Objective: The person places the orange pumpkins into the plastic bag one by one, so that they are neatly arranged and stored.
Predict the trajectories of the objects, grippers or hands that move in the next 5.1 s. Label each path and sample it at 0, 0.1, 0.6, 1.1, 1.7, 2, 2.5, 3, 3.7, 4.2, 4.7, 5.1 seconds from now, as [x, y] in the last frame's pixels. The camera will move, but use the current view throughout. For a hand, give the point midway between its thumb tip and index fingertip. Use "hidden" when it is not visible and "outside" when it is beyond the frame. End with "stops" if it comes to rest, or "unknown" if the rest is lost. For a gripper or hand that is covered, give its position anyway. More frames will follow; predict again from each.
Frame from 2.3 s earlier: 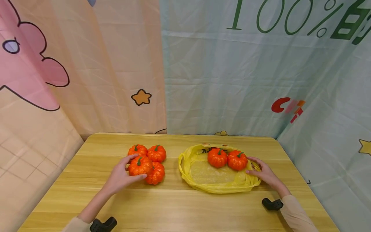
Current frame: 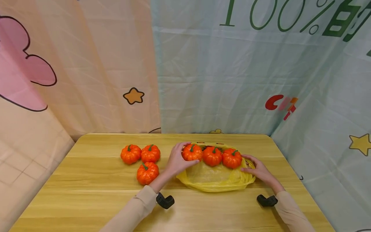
left hand: [194, 152] [194, 152] [198, 152] [195, 152] [195, 153] [195, 154] [195, 153] [191, 151] [171, 145] [147, 144] [131, 147] [128, 149]

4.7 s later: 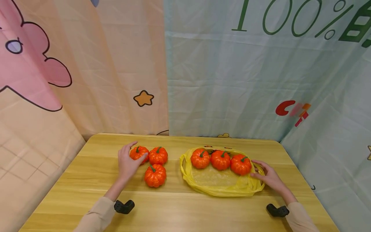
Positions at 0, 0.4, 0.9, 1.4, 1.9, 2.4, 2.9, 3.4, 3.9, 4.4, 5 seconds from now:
small orange pumpkin: [139, 155] [139, 155] [139, 156] [139, 155] [139, 155] [139, 156] [138, 154] [143, 150] [157, 148] [175, 149] [192, 152]
left hand: [140, 148] [136, 150] [136, 152] [136, 153] [136, 153] [136, 154] [135, 152] [140, 148] [155, 147] [174, 148] [192, 151]

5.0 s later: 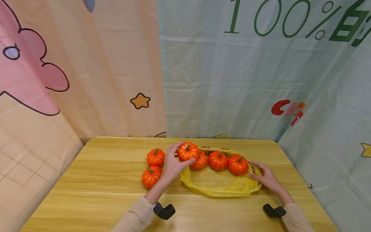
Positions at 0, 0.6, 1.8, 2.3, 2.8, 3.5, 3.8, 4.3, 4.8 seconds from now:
small orange pumpkin: [188, 153] [204, 159] [232, 175] [236, 180] [237, 181] [240, 182] stops
left hand: [189, 151] [206, 157] [234, 175] [237, 180] [239, 182] stops

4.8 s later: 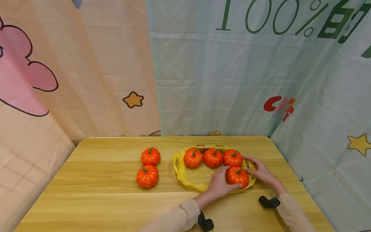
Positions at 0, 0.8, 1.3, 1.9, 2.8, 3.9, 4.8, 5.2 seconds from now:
small orange pumpkin: [147, 177] [147, 177] [147, 177] [147, 177] [147, 177] [147, 176] [149, 174] [154, 170]
left hand: [236, 177] [218, 162] [190, 156] [157, 157] [144, 169] [145, 176] [147, 172] [151, 169]

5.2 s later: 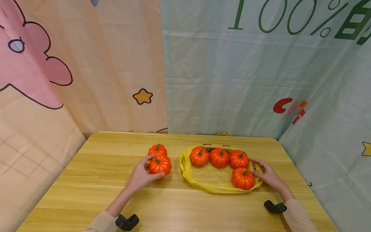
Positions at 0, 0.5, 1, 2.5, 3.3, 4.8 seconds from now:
small orange pumpkin: [160, 166] [170, 162] [186, 162] [220, 171] [221, 175] [221, 176]
left hand: [158, 165] [170, 162] [186, 161] [220, 170] [222, 174] [220, 174]

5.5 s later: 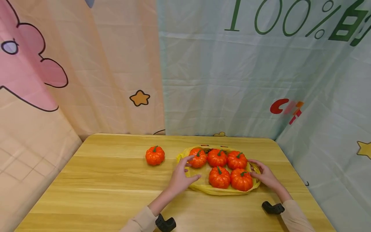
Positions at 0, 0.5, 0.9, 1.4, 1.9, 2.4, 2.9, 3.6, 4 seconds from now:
left hand: [196, 166] [177, 164] [162, 161] [152, 157] [152, 153] [154, 153] unknown

